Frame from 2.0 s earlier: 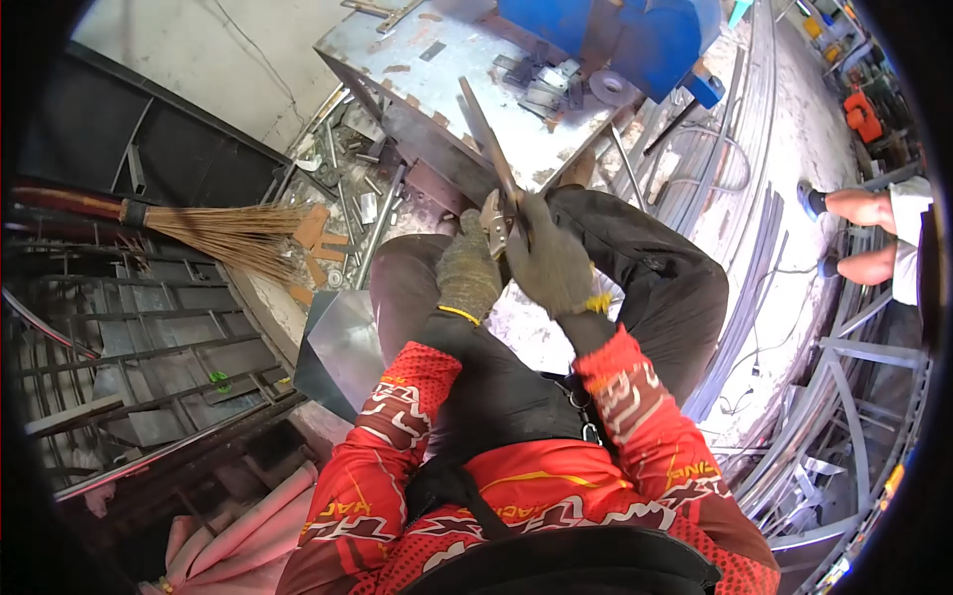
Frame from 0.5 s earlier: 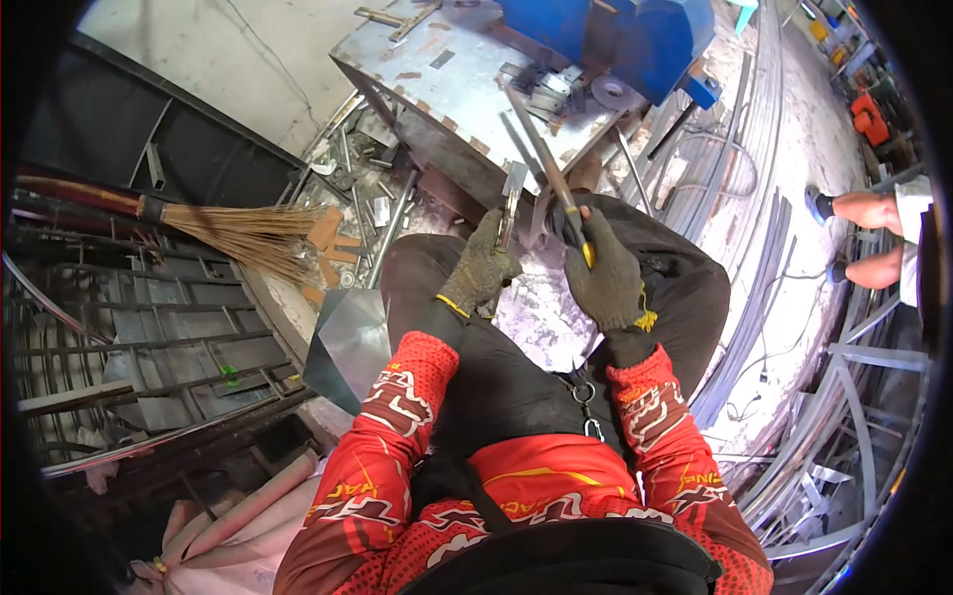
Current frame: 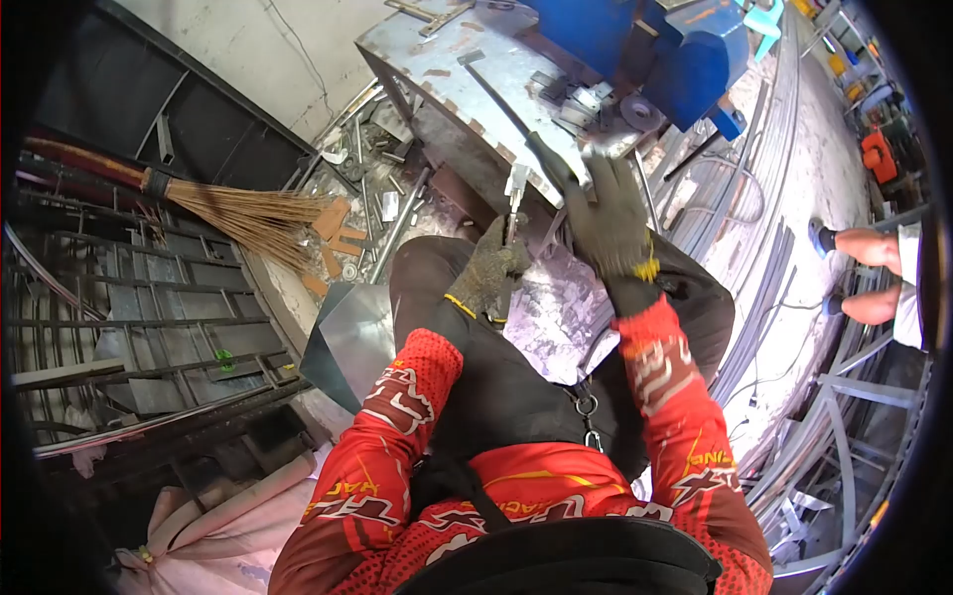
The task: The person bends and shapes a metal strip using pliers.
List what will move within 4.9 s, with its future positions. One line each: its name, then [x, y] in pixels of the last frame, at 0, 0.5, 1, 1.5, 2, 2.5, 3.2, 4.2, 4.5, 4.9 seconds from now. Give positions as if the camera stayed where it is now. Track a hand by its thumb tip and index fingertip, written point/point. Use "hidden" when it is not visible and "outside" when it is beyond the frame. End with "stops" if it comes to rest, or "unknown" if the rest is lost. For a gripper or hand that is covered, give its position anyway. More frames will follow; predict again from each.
metal file with black and yellow handle: [524, 131] [548, 116] stops
locking pliers: [511, 226] [572, 211] [567, 208] [568, 213] [570, 210] [582, 216] [623, 225] [583, 228] [577, 227] [575, 225]
small flat metal strip: [518, 176] [565, 146] [565, 144] [569, 146] [568, 144] [568, 150] [560, 166] [541, 149] [548, 147] [554, 148]
left hand: [524, 259]/[527, 225] [570, 242]/[556, 195] [567, 277]/[557, 247] [559, 284]/[547, 272] [548, 286]/[538, 282] [516, 275]/[507, 266] [549, 173]/[553, 161] [537, 158]/[541, 152] [540, 147]/[540, 152] [548, 152]/[549, 155]
right hand: [575, 185]/[586, 160] [561, 248]/[574, 228] [555, 238]/[559, 229] [552, 239]/[554, 225] [557, 244]/[560, 226] [583, 243]/[564, 232] [621, 264]/[603, 216] [570, 266]/[559, 239] [561, 266]/[552, 241] [555, 275]/[559, 240]

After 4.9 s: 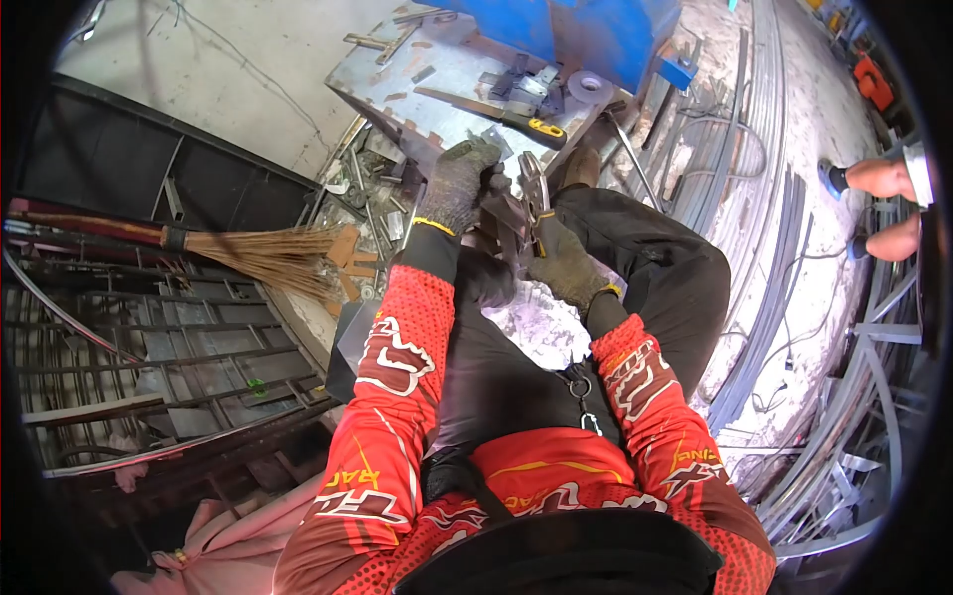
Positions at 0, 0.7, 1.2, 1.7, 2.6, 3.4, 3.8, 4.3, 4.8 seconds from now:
small flat metal strip: [497, 143] [505, 143] [507, 143] [504, 145] [498, 150] [490, 156] [486, 158] [481, 162] [491, 151]
left hand: [492, 148]/[495, 150] [501, 163]/[508, 163] [499, 155]/[506, 156] [510, 173]/[506, 171] [497, 167]/[498, 185] [498, 172]/[501, 180] [485, 180]/[492, 182] [491, 183]/[500, 181] [530, 206]/[515, 183]
right hand: [527, 263]/[528, 229] [530, 261]/[537, 209] [531, 263]/[536, 217] [528, 262]/[538, 215] [528, 266]/[539, 215] [536, 261]/[541, 212] [543, 256]/[550, 202] [547, 245]/[556, 197] [535, 254]/[542, 206]

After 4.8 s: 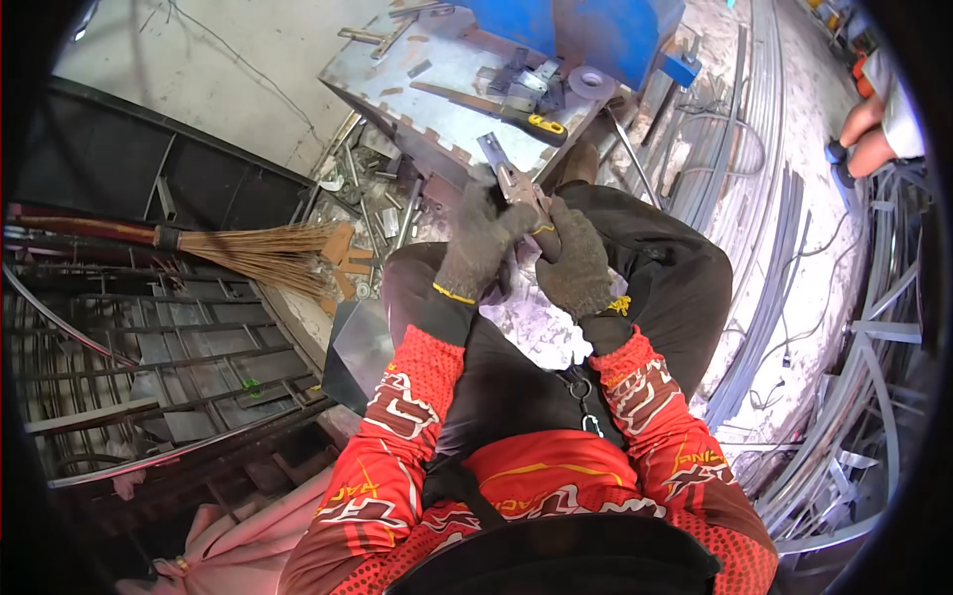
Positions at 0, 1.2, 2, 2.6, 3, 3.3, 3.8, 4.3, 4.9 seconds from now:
metal file with black and yellow handle: [491, 109] [491, 109] [491, 109] [502, 108] [529, 222] [534, 238] [562, 224] [528, 225] [529, 235]
locking pliers: [530, 208] [534, 209] [500, 207] [488, 217] [496, 232] stops
small flat metal strip: [491, 147] [510, 142] [487, 128] [468, 153] [479, 164] stops
left hand: [532, 206]/[516, 181] [567, 327]/[546, 257] [533, 275]/[508, 228] [517, 258]/[511, 251] [516, 265]/[517, 253] [520, 260]/[524, 255] [526, 265]/[524, 264] [516, 247]/[525, 255] [526, 250]/[530, 246]
right hand: [536, 254]/[544, 205] [518, 249]/[535, 218] [513, 212]/[525, 191] [543, 150]/[548, 125] [554, 285]/[560, 240] [554, 309]/[547, 260] [556, 276]/[561, 251] [539, 268]/[536, 262] [537, 287]/[543, 255]

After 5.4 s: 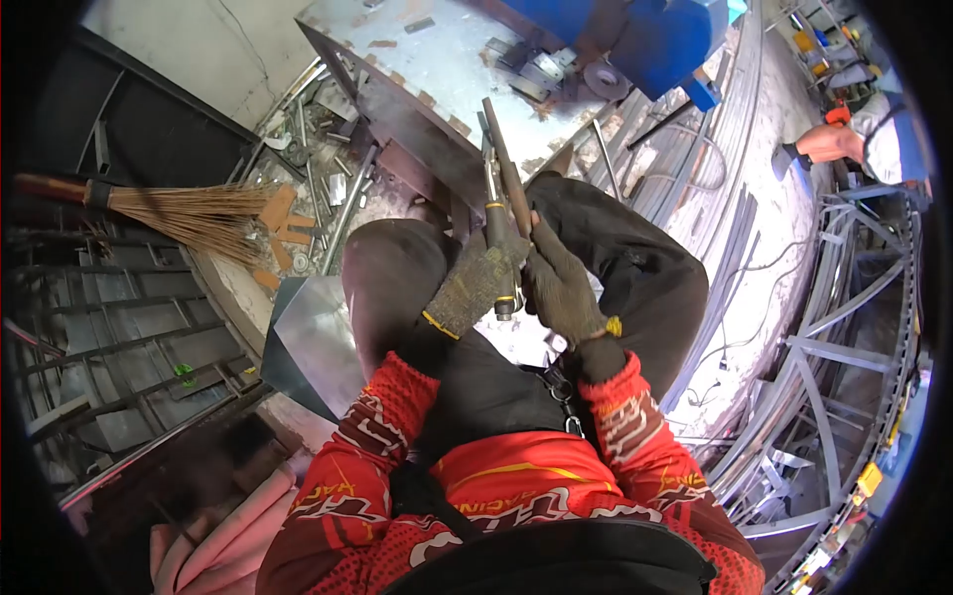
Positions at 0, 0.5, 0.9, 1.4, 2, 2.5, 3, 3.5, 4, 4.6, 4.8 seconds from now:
metal file with black and yellow handle: [518, 202] [573, 233] [538, 237] [531, 236] [517, 190] [513, 154] [545, 127] [570, 211] [503, 220] [508, 198] [516, 216]
locking pliers: [496, 216] [487, 217] [473, 207] [469, 210] [470, 209] [472, 212] [474, 210] [474, 207] [449, 192] [464, 206] [461, 202]
small flat metal strip: [485, 140] [492, 148] [490, 146] [486, 148] [482, 158] [489, 162] [494, 156] [492, 153] [453, 132] [474, 153] [471, 148]
left hand: [525, 242]/[525, 240] [508, 247]/[491, 221] [488, 235]/[481, 196] [470, 232]/[466, 196] [476, 230]/[471, 198] [473, 234]/[460, 206] [475, 236]/[472, 194] [486, 239]/[486, 197] [463, 219]/[450, 202] [485, 232]/[470, 190] [480, 232]/[468, 193]
right hand: [526, 256]/[527, 216] [576, 308]/[590, 258] [542, 302]/[551, 247] [534, 306]/[545, 247] [517, 245]/[523, 191] [509, 209]/[519, 158] [543, 180]/[555, 141] [560, 287]/[586, 227] [506, 289]/[509, 232] [509, 267]/[517, 209] [518, 285]/[527, 229]

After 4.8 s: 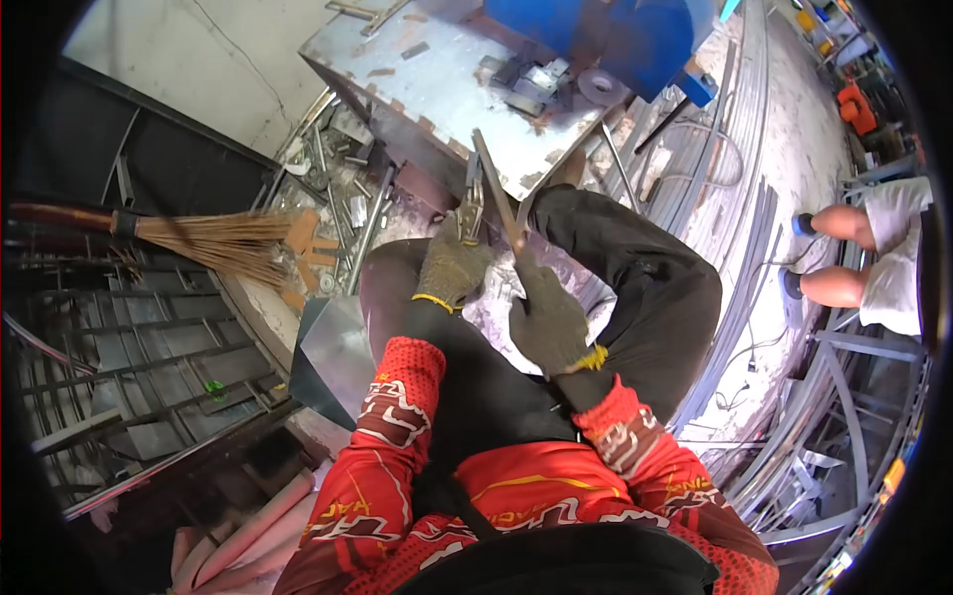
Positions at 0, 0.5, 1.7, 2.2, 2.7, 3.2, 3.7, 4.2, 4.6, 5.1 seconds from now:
metal file with black and yellow handle: [512, 232] [498, 185] [504, 214] [489, 179] [486, 166] [499, 191] [501, 210] [515, 224] [500, 194] [505, 208]
right hand: [523, 298]/[527, 244] [509, 248]/[514, 188] [520, 280]/[518, 222] [502, 228]/[498, 173] [493, 219]/[493, 170] [508, 251]/[509, 191] [500, 267]/[512, 206] [520, 291]/[521, 232] [502, 256]/[507, 197] [519, 273]/[517, 217]

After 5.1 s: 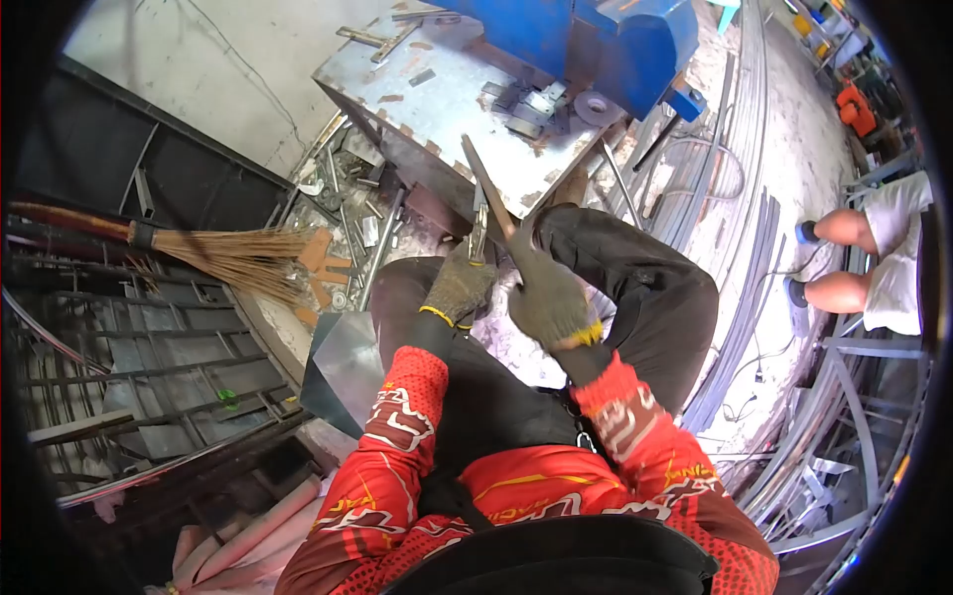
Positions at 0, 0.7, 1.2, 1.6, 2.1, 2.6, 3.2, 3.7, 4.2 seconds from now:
metal file with black and yellow handle: [506, 226] [509, 232] [494, 231] [565, 211] [541, 247] [532, 271] [524, 245] [514, 232] [498, 199]
small flat metal strip: [479, 195] [482, 193] [461, 179] [495, 187] [490, 188] [491, 193] [489, 201] stops
left hand: [494, 264]/[486, 243] [497, 272]/[493, 255] [487, 259]/[478, 245] [498, 272]/[487, 238] [495, 263]/[465, 235] [493, 266]/[466, 234] [482, 268]/[466, 240] [479, 263]/[467, 232] [482, 269]/[461, 237]
right hand: [520, 287]/[517, 234] [523, 293]/[518, 238] [509, 287]/[502, 235] [565, 284]/[581, 232] [550, 315]/[558, 264] [545, 331]/[547, 279] [540, 302]/[539, 248] [529, 282]/[525, 228] [509, 252]/[507, 199]

